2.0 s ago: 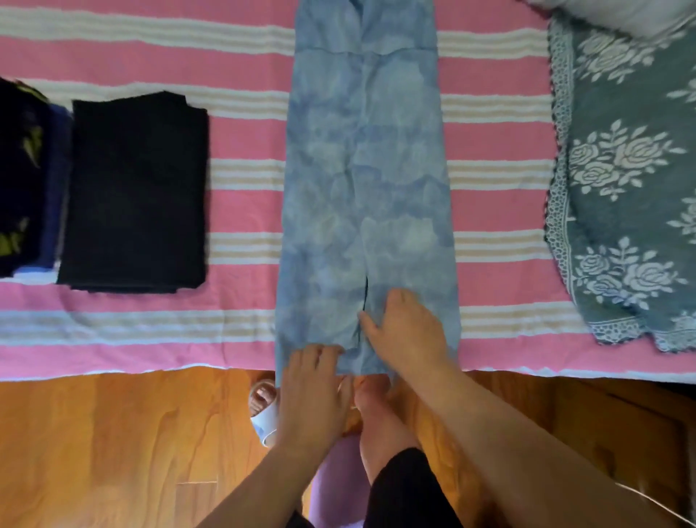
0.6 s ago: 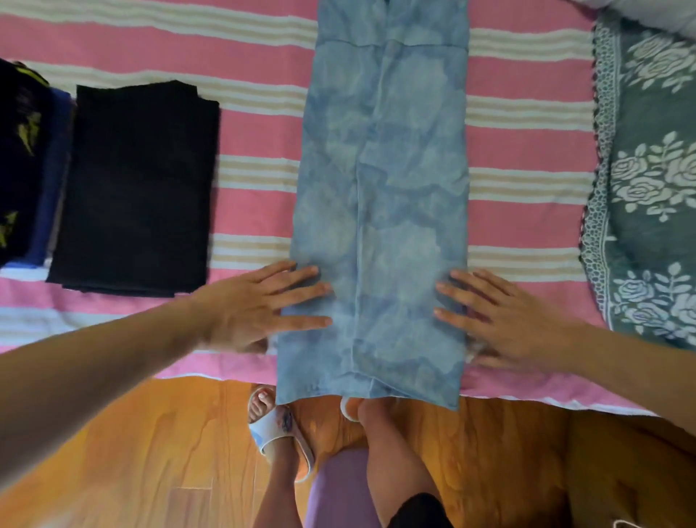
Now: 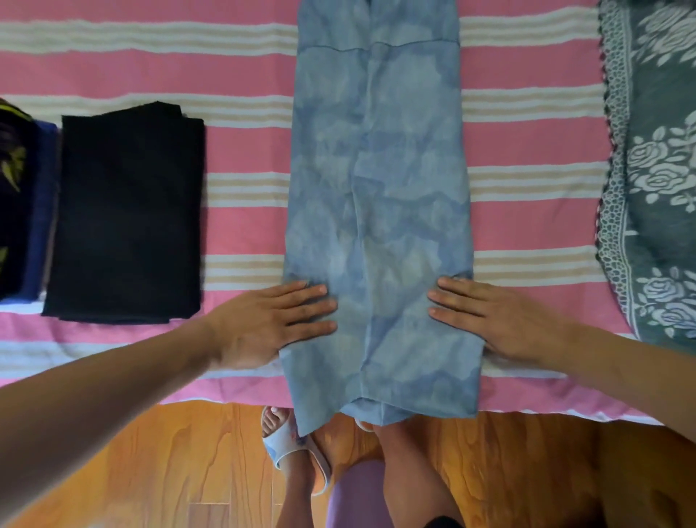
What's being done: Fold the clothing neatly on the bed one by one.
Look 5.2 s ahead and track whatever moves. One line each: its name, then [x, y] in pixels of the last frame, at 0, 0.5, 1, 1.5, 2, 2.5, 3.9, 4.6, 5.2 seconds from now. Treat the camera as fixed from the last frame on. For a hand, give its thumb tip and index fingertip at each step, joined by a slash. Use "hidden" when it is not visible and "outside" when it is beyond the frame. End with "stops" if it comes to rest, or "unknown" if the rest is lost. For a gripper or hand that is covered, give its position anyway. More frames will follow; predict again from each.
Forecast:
light blue tie-dye shirt: [378, 207] [377, 158] [379, 151] [373, 148] [374, 146] [373, 144] [374, 136] [372, 150] [374, 184]
left hand: [292, 334]/[331, 319] [293, 237]/[291, 251] [300, 200]/[288, 161] [376, 245]/[378, 208] [372, 243]/[370, 203] [369, 243]/[368, 206] [324, 4]/outside [267, 105]/[280, 94] [278, 153]/[300, 135]
right hand: [455, 341]/[430, 307] [461, 238]/[457, 259] [455, 154]/[459, 160] [463, 173]/[452, 173] [477, 155]/[471, 149] [465, 148]/[460, 150] [407, 7]/outside [456, 104]/[445, 96] [445, 159]/[426, 150]

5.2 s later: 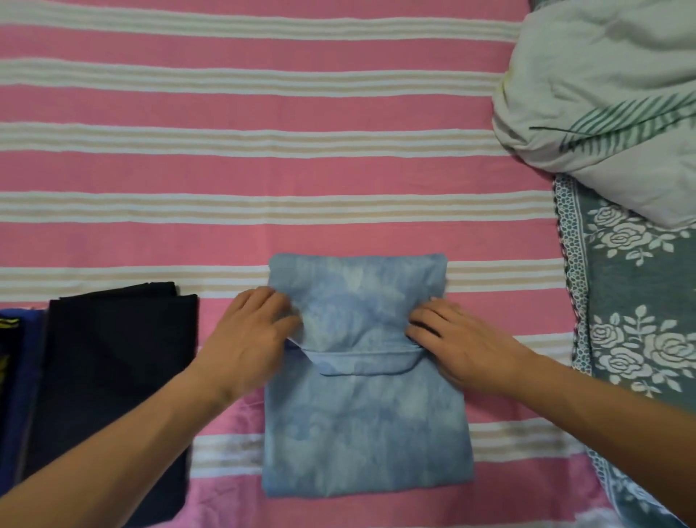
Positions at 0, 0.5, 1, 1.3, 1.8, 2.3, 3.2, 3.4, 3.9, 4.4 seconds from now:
light blue tie-dye shirt: [364, 372] [372, 381] [368, 368] [368, 367] [365, 366] [366, 365] [362, 293] [359, 291] [360, 285] [363, 283]
left hand: [272, 341]/[293, 321] [379, 342]/[382, 303] [282, 303]/[287, 319] [289, 315]/[282, 325] [265, 482]/[302, 429] [290, 440]/[307, 391] [284, 281]/[281, 289] [270, 295]/[270, 318] [271, 306]/[271, 313] [265, 343]/[267, 341]
right hand: [431, 345]/[412, 331] [386, 299]/[388, 261] [428, 297]/[438, 286] [427, 301]/[433, 285] [474, 421]/[450, 390] [464, 416]/[432, 369] [436, 266]/[437, 264] [442, 263]/[440, 271] [444, 251]/[438, 267] [452, 337]/[449, 327]

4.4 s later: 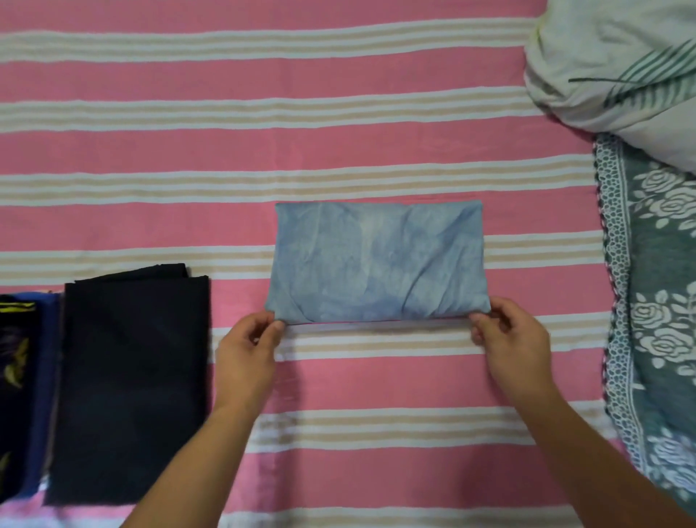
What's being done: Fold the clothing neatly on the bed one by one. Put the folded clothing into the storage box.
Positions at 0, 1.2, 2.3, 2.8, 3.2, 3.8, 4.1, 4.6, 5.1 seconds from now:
light blue tie-dye shirt: [378, 261] [383, 265] [377, 265] [101, 457] [76, 393] [94, 398] stops
left hand: [278, 325]/[280, 323] [268, 332]/[269, 343] [323, 229]/[275, 223] outside/[48, 508] [96, 471]/[104, 428] outside unknown
right hand: [475, 318]/[472, 308] [480, 308]/[476, 306] [431, 235]/[465, 230] [89, 324]/[139, 306] [126, 370]/[160, 313] [35, 483]/[79, 382] unknown

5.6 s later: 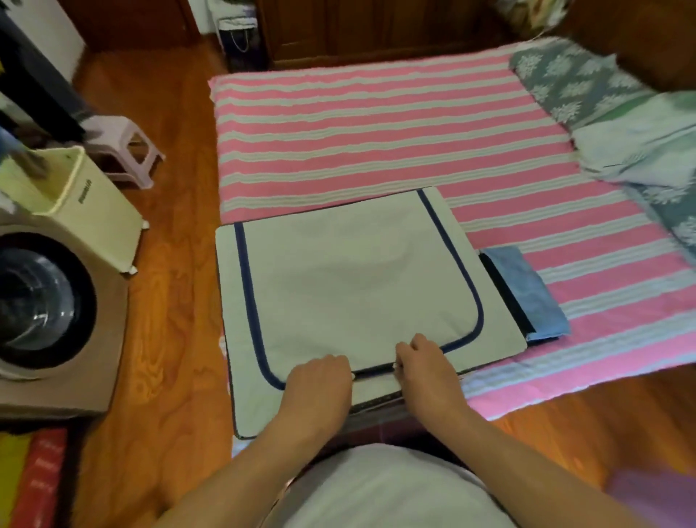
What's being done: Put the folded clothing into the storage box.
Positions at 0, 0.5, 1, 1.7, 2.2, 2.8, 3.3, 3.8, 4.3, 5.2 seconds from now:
navy fabric storage box with grey zip lid: [359, 294] [370, 295] [364, 302] [356, 298] [359, 300] [370, 290] [352, 216] [355, 292] [369, 306] [369, 306]
left hand: [327, 380]/[335, 376] [233, 323]/[236, 319] [247, 234]/[248, 220] [377, 386]/[388, 381] [394, 378]/[393, 376] [407, 349]/[380, 322] [291, 160]/[292, 131] [262, 215]/[268, 210] [424, 224]/[437, 221] [536, 325]/[521, 349]
right hand: [404, 376]/[406, 376] [396, 362]/[403, 367] [396, 361]/[406, 367] [503, 321]/[503, 317] [423, 177]/[423, 174] [435, 285]/[436, 291] [386, 15]/outside [405, 193]/[397, 180] [518, 224]/[517, 217] [504, 258]/[489, 239]

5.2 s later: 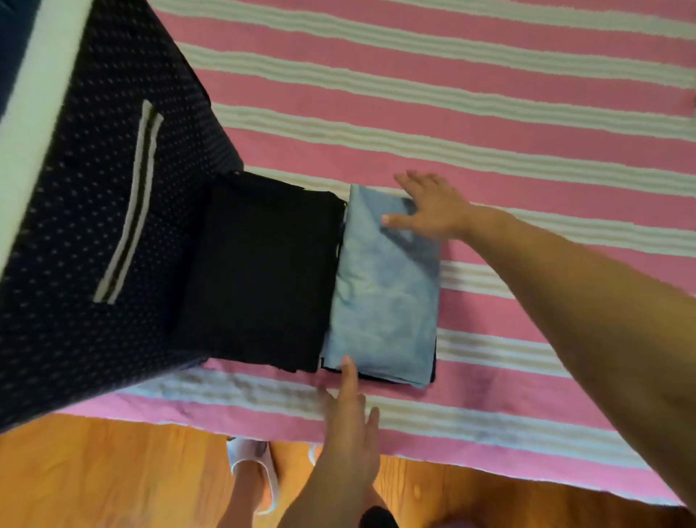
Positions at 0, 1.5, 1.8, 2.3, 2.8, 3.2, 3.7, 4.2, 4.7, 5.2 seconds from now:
light blue tie-dye shirt: [386, 288] hidden outside outside outside outside outside stops

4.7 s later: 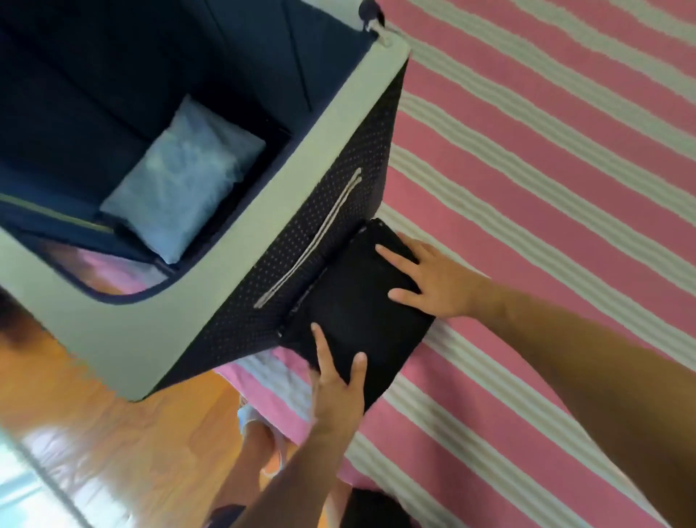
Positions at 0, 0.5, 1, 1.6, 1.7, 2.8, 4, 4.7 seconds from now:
stack of folded dark clothes: [361, 310] [363, 304] [416, 362] [397, 348] [393, 348] [450, 400] [66, 78] [227, 166]
left hand: [362, 348]/[310, 321] [356, 333]/[317, 307] [379, 380]/[363, 329] [367, 378]/[340, 336] [363, 383]/[332, 342] [405, 408]/[385, 342] [97, 62]/[136, 24] [270, 148]/[305, 150]
right hand: [388, 289]/[379, 244] [388, 282]/[377, 243] [453, 373]/[467, 323] [429, 337]/[432, 293] [430, 340]/[426, 290] [521, 383]/[535, 324] [170, 128]/[235, 129] [231, 179]/[272, 178]

